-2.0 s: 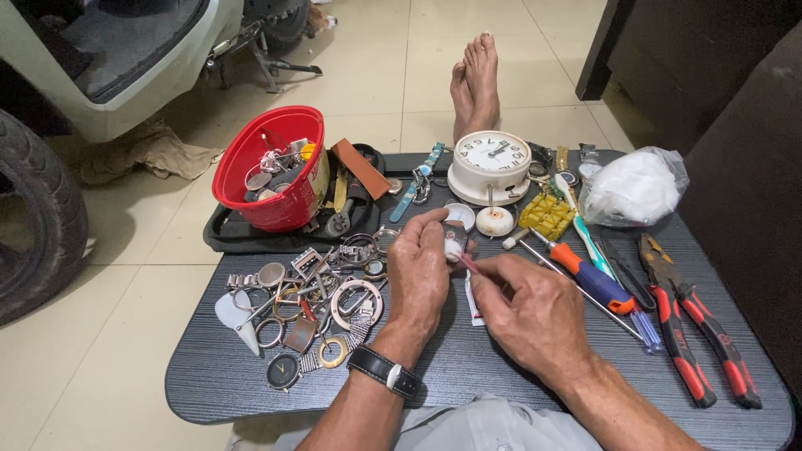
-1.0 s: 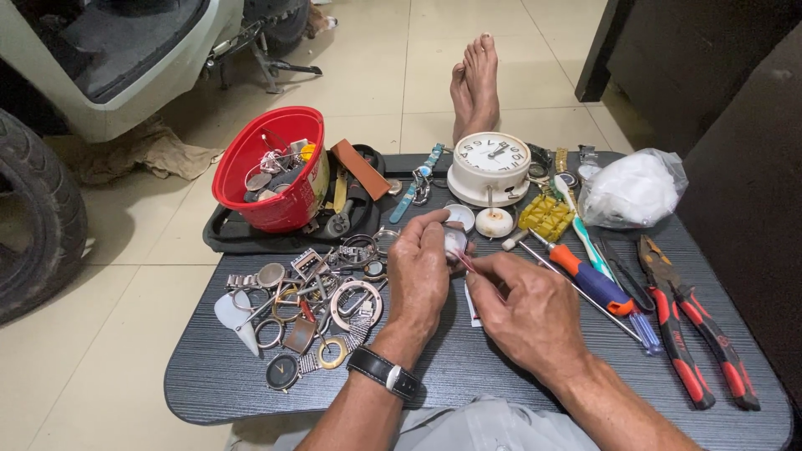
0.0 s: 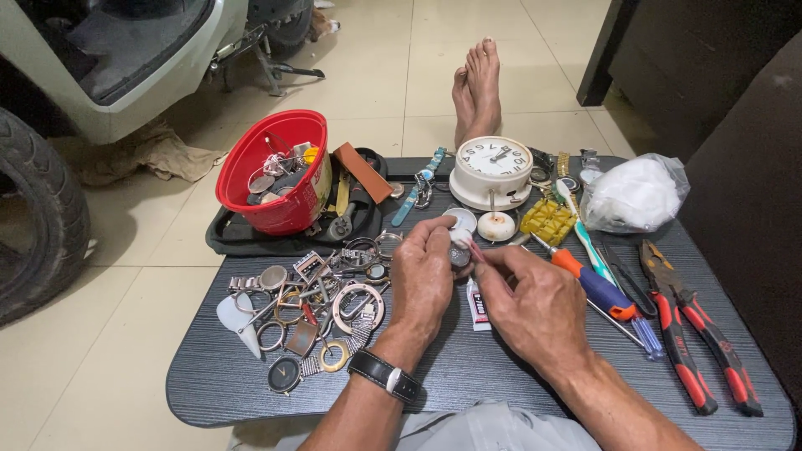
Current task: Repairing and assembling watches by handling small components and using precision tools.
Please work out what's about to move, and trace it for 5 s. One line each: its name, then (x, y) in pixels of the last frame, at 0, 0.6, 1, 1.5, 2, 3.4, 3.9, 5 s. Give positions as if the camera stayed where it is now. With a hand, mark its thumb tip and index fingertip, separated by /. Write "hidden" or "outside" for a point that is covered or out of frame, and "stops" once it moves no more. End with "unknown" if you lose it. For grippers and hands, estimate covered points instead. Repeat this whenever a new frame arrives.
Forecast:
pink tweezers: (477, 253) (474, 263) (473, 263) (477, 254) (486, 267) (472, 256) (479, 251) (478, 265)

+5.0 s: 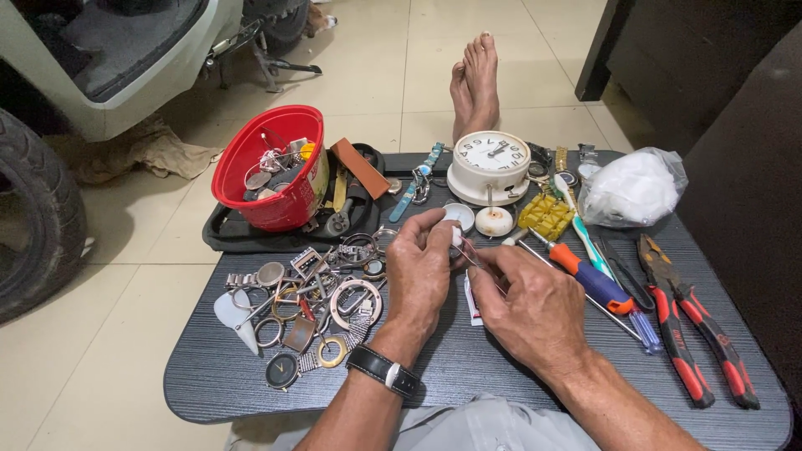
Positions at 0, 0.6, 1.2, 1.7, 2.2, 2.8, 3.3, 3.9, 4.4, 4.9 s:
dark round watch case: (455, 251) (455, 248) (454, 235) (458, 243) (456, 232) (461, 248) (459, 237) (462, 246) stops
left hand: (450, 227)/(445, 214) (437, 232)/(452, 216) (435, 226)/(447, 209) (442, 222)/(454, 206) (441, 221)/(451, 207) (447, 224)/(461, 211) (442, 222)/(452, 207) (448, 226)/(461, 214) stops
right hand: (477, 269)/(478, 261) (482, 264)/(479, 255) (485, 277)/(481, 269) (484, 270)/(482, 262) (484, 275)/(478, 270) (487, 269)/(481, 261) (491, 276)/(488, 271) (496, 266)/(496, 258) (492, 280)/(486, 276) (494, 267)/(492, 259)

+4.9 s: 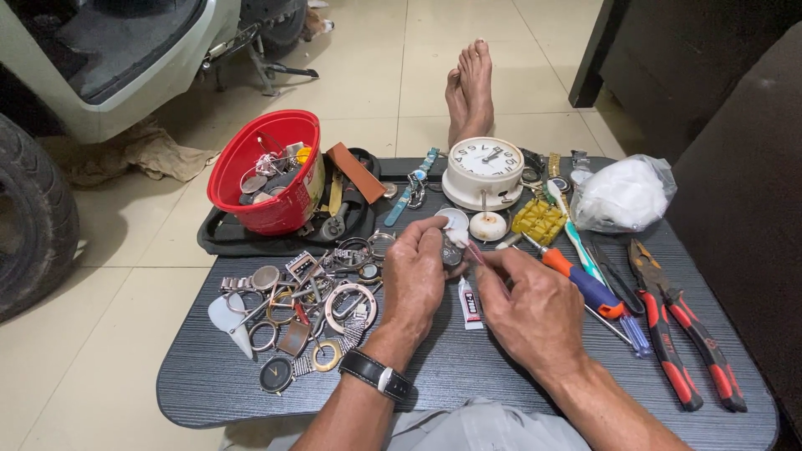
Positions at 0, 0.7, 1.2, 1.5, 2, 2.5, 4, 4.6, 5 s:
pink tweezers: (476, 254) (472, 258) (470, 271) (472, 257) (475, 270) (468, 270) (470, 269) (476, 268) (471, 264)
small white cotton wad: (457, 236) (452, 242) (448, 252) (454, 238) (455, 248) (447, 252) (446, 250) (456, 247) (456, 245)
right hand: (485, 273)/(483, 266) (481, 277)/(480, 269) (480, 288)/(475, 280) (482, 273)/(480, 266) (476, 283)/(476, 273) (479, 289)/(475, 286) (482, 288)/(475, 284) (483, 284)/(482, 278) (481, 280)/(476, 278)

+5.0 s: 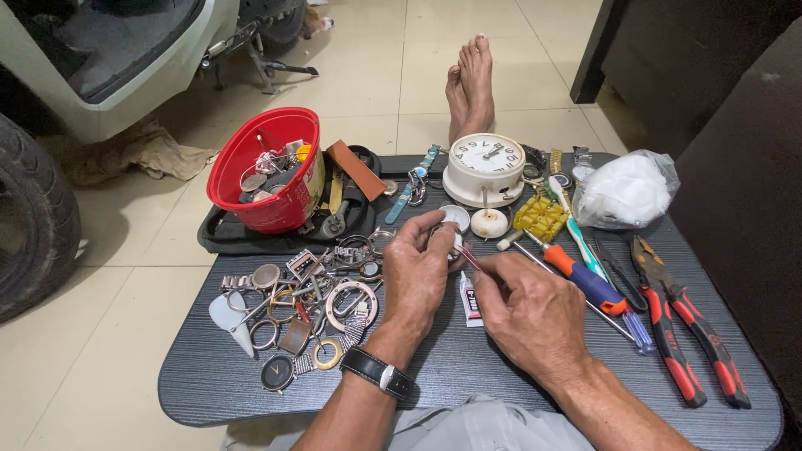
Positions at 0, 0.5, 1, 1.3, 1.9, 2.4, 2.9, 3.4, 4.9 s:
pink tweezers: (472, 261) (476, 248) (469, 266) (474, 255) (489, 253) (508, 246) (581, 218) (612, 227) (630, 259)
small white cotton wad: (457, 242) (456, 231) (451, 249) (456, 235) (469, 235) (489, 226) (559, 195) hidden hidden
dark round watch case: (454, 253) (453, 249) (452, 244) (456, 253) (446, 241) (430, 211) (416, 184) hidden hidden
left hand: (452, 231)/(446, 215) (434, 232)/(445, 216) (438, 232)/(447, 215) (439, 235)/(456, 222) (429, 227)/(436, 214) (411, 183)/(416, 177) (419, 198)/(411, 182) (460, 221)/(451, 202) (440, 237)/(439, 229)
right hand: (483, 277)/(478, 275) (484, 261)/(480, 259) (482, 282)/(477, 281) (483, 272)/(481, 264) (495, 271)/(496, 263) (513, 266)/(517, 258) (579, 228)/(593, 230) (615, 236)/(628, 237) (481, 300)/(493, 299)

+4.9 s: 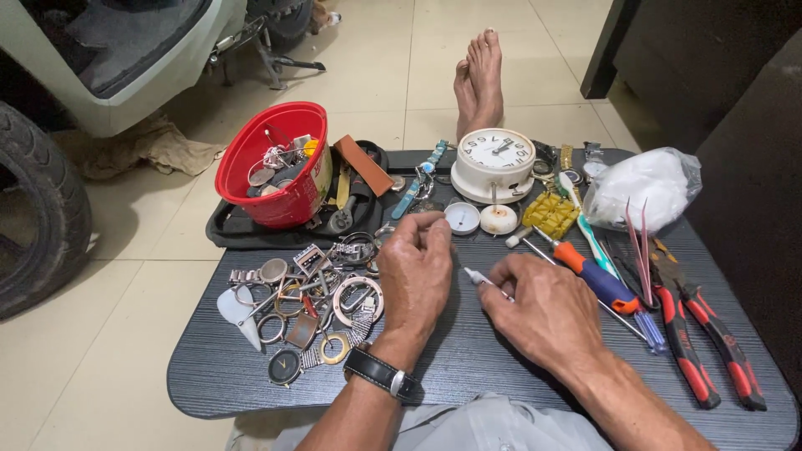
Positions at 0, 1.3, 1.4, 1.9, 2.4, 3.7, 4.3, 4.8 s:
small glue tube: (486, 283) (505, 249) (504, 247) (522, 258) stops
gold-bezel watch with steel band: (333, 348) hidden hidden hidden hidden (342, 328) (335, 335) (335, 335)
left hand: (446, 229)/(445, 221) (371, 249)/(367, 246) (376, 260)/(376, 259) (385, 284)/(372, 257) (391, 298)/(378, 266) (367, 314)/(345, 309) (252, 264)/(246, 255) (280, 265)/(266, 258)
right hand: (487, 293)/(499, 292) (506, 262)/(507, 254) (496, 270)/(494, 261) (431, 253)/(422, 243) (421, 259)/(426, 263) (423, 260)/(428, 264) (427, 259)/(422, 255) (427, 259)/(423, 255)

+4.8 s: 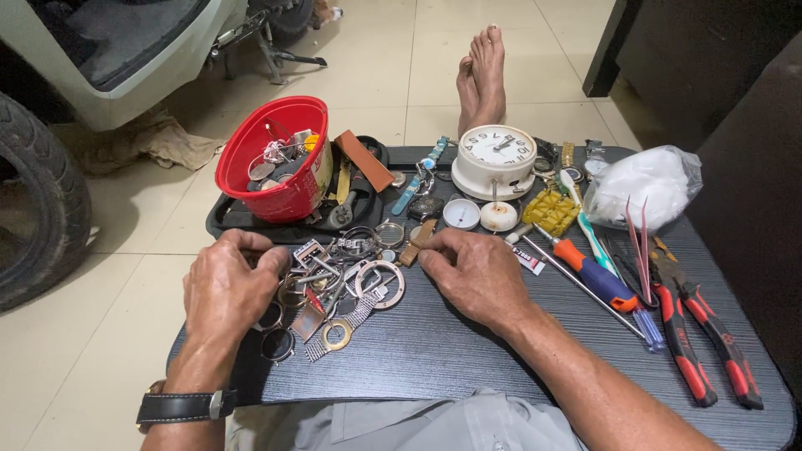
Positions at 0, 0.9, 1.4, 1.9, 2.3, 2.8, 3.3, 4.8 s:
silver watch with metal link band: (276, 261) (275, 229) (254, 231) (256, 228) (271, 203) (272, 205) (287, 210) (378, 256)
left hand: (282, 262)/(268, 255) (260, 215)/(260, 200) (245, 224)/(238, 206) (243, 203)/(231, 182) (269, 213)/(254, 177) (266, 221)/(259, 184) (281, 225)/(273, 184) (368, 262)/(378, 235)
right hand: (429, 258)/(424, 254) (428, 254)/(425, 249) (428, 250)/(426, 244) (427, 252)/(426, 246) (427, 252)/(426, 247) (397, 275)/(403, 265) (403, 259)/(405, 270) (390, 276)/(385, 248)

